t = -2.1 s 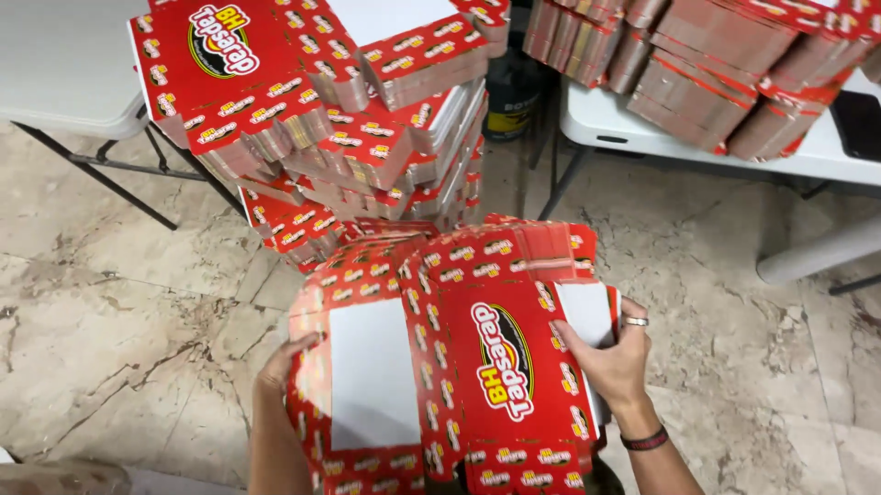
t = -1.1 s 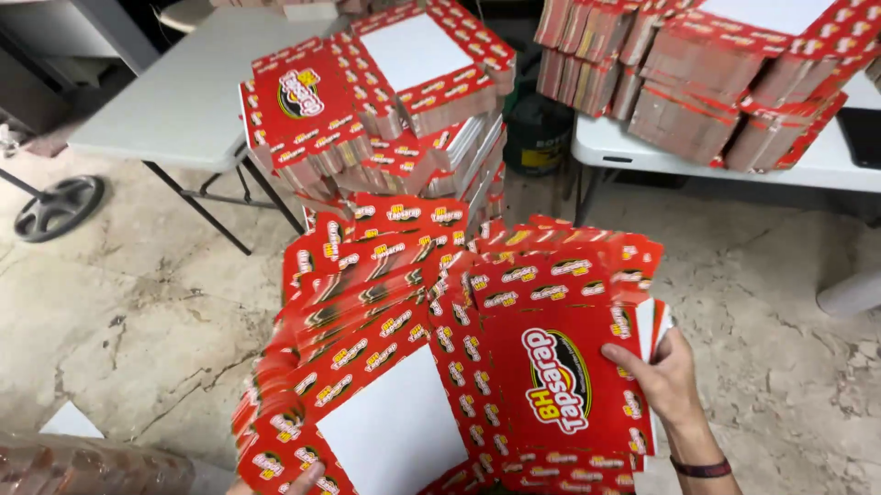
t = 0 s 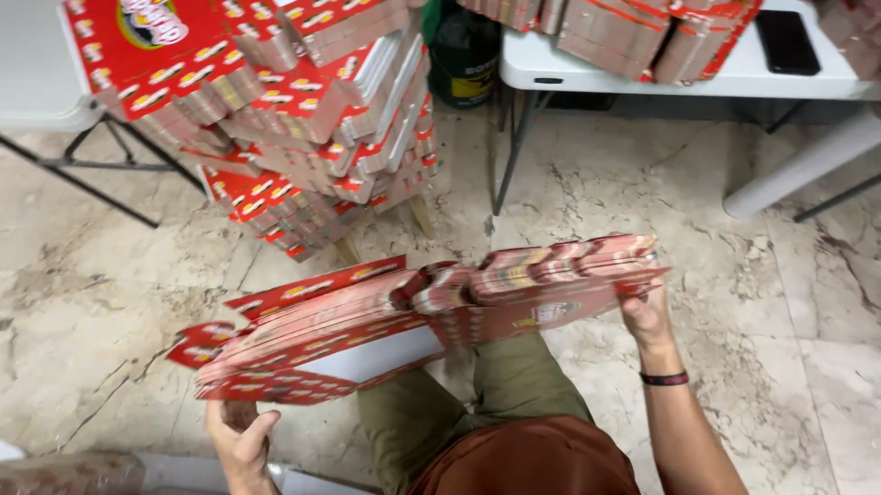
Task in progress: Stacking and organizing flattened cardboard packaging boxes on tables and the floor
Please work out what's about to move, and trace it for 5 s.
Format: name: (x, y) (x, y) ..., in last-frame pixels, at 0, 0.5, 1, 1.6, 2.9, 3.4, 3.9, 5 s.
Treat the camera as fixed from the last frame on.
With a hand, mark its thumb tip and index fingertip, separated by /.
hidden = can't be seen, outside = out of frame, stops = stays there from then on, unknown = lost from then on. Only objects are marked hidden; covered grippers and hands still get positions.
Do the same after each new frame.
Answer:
bundle of flattened red printed boxes: (438, 313) (428, 332) (444, 360) (441, 348) (448, 302) (467, 288) (485, 288) outside
left hand: (273, 406)/(233, 364) (276, 416)/(248, 395) (252, 385)/(256, 370) (275, 427)/(280, 389) (310, 359)/(289, 344) (307, 360)/(294, 349) (322, 355)/(311, 351) outside
right hand: (627, 304)/(620, 238) (625, 314)/(610, 261) (641, 307)/(617, 253) (651, 307)/(610, 240) (616, 275)/(610, 216) (605, 265)/(607, 225) (620, 269)/(604, 220) unknown

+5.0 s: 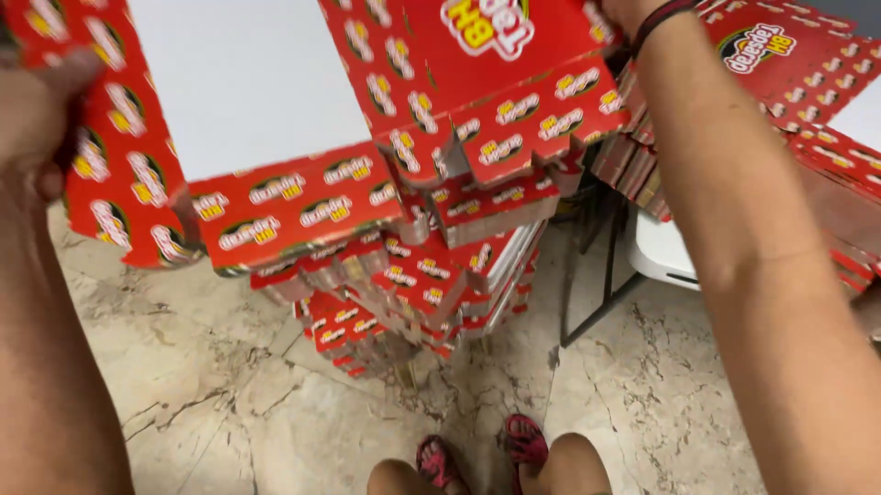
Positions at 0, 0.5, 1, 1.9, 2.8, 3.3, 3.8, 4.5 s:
bundle of flattened red printed boxes: (372, 89) (384, 136) (389, 141) (383, 141) (349, 131) (390, 111) stops
left hand: (106, 55)/(99, 58) (220, 138)/(206, 198) (195, 154)/(182, 176) (305, 283)/(212, 224) (254, 291)/(236, 239) (714, 360)/(716, 291) outside outside

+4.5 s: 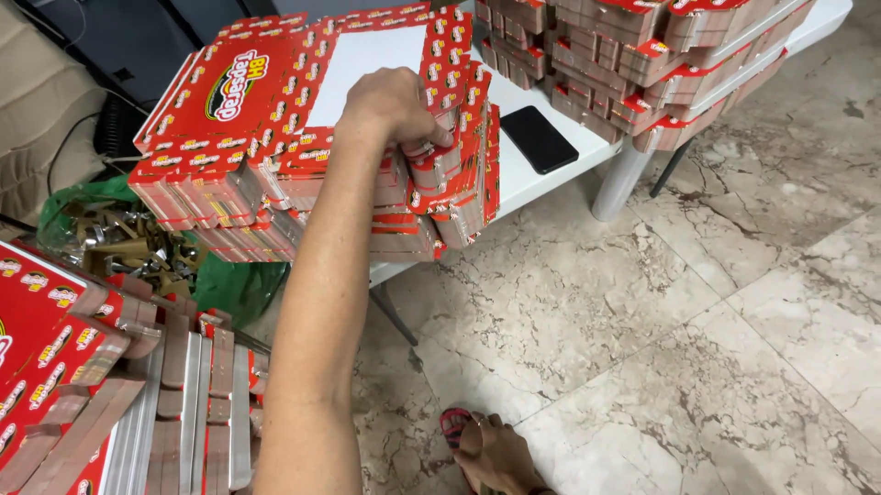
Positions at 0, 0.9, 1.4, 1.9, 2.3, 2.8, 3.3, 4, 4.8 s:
bundle of flattened red printed boxes: (303, 94) (304, 96) (316, 77) (361, 219) (355, 222) (377, 271) (390, 284) outside outside
left hand: (450, 147)/(419, 134) (445, 139)/(437, 120) (340, 76)/(324, 69) (287, 459)/(310, 409) outside/(347, 433) (349, 451)/(355, 437) (351, 460)/(356, 456) outside outside
right hand: (455, 455)/(473, 415) (454, 459)/(473, 419) (457, 463)/(474, 426) (569, 240)/(505, 242) (485, 239)/(470, 238) (474, 303)/(524, 314) (315, 202)/(340, 162) (523, 466)/(520, 447) outside/(441, 468)

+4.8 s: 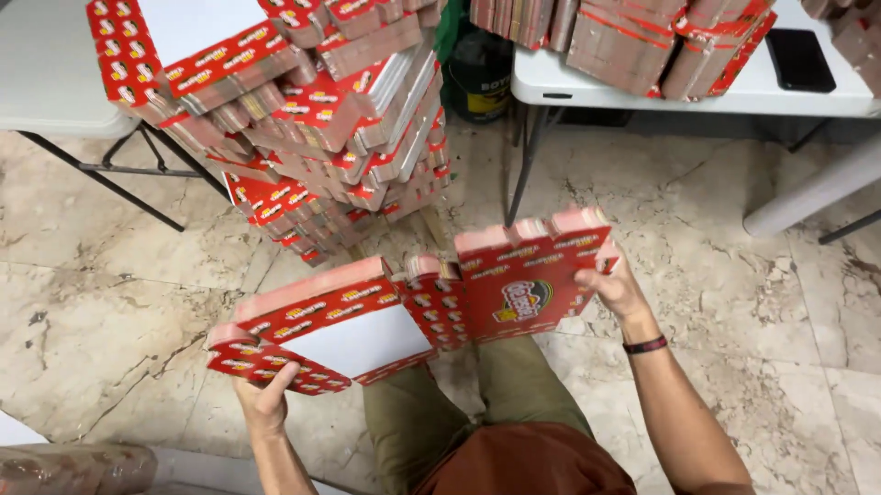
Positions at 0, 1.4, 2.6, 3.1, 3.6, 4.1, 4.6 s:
bundle of flattened red printed boxes: (429, 309) (436, 346) (401, 346) (377, 374) (369, 387) (359, 386) (369, 388)
left hand: (289, 365)/(266, 342) (325, 351)/(325, 350) (311, 416)/(319, 412) (235, 362)/(220, 374) (344, 329)/(316, 299) (315, 306)/(297, 348) (312, 292)/(325, 328)
right hand: (578, 272)/(570, 223) (490, 264)/(524, 236) (422, 214)/(448, 221) (443, 299)/(487, 258) (376, 336)/(452, 299) (325, 351)/(374, 307) (368, 367)/(386, 305)

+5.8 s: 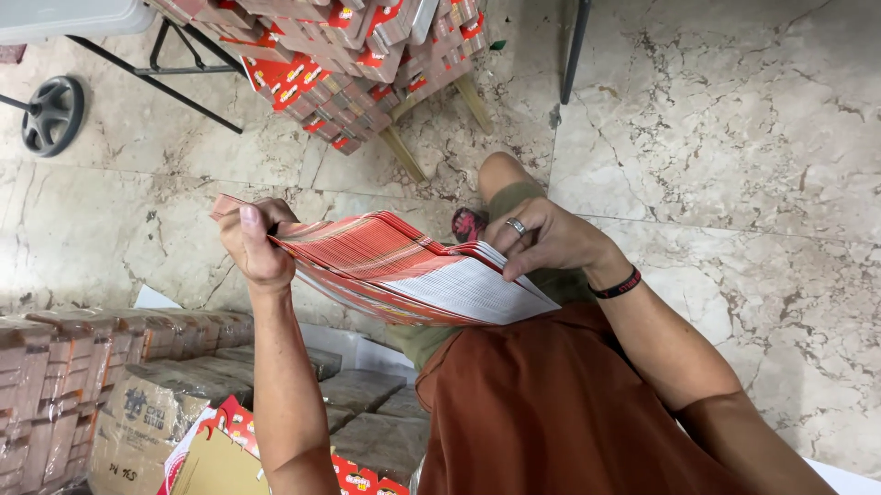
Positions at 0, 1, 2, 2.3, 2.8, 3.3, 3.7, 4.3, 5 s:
bundle of flattened red printed boxes: (369, 272) (365, 262) (360, 261) (355, 263) (356, 262) (354, 267) (355, 269) (345, 274) (339, 279)
right hand: (496, 280)/(493, 271) (480, 273)/(457, 228) (472, 239)/(439, 224) (464, 277)/(434, 221) (461, 255)/(437, 208) (452, 289)/(422, 224) (446, 284)/(417, 227) (450, 275)/(420, 222) (442, 298)/(417, 224)

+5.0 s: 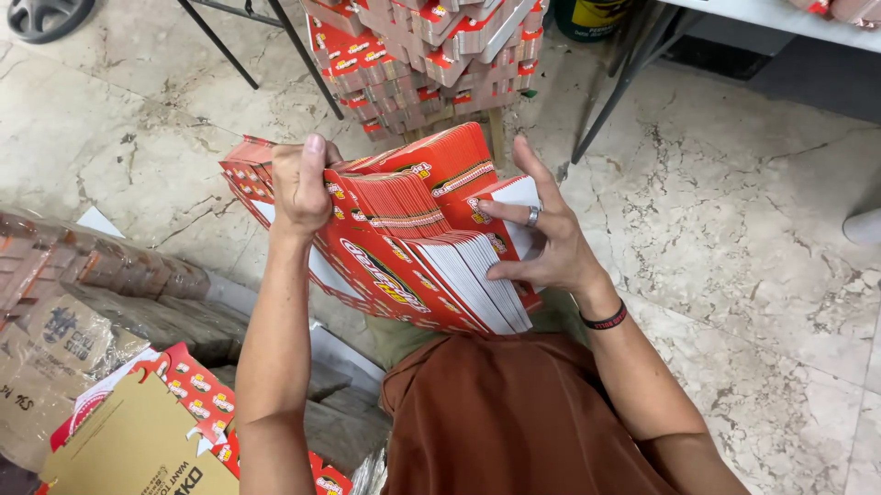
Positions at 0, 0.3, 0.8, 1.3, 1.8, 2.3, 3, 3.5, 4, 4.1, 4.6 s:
right hand: (482, 282)/(481, 206) (483, 281)/(478, 205) (490, 229)/(486, 207) (474, 280)/(473, 206) (475, 258)/(475, 203) (465, 291)/(466, 210) (468, 256)/(468, 213) (459, 289)/(460, 218) (462, 277)/(461, 218) (464, 278)/(462, 217) (466, 260)/(466, 217)

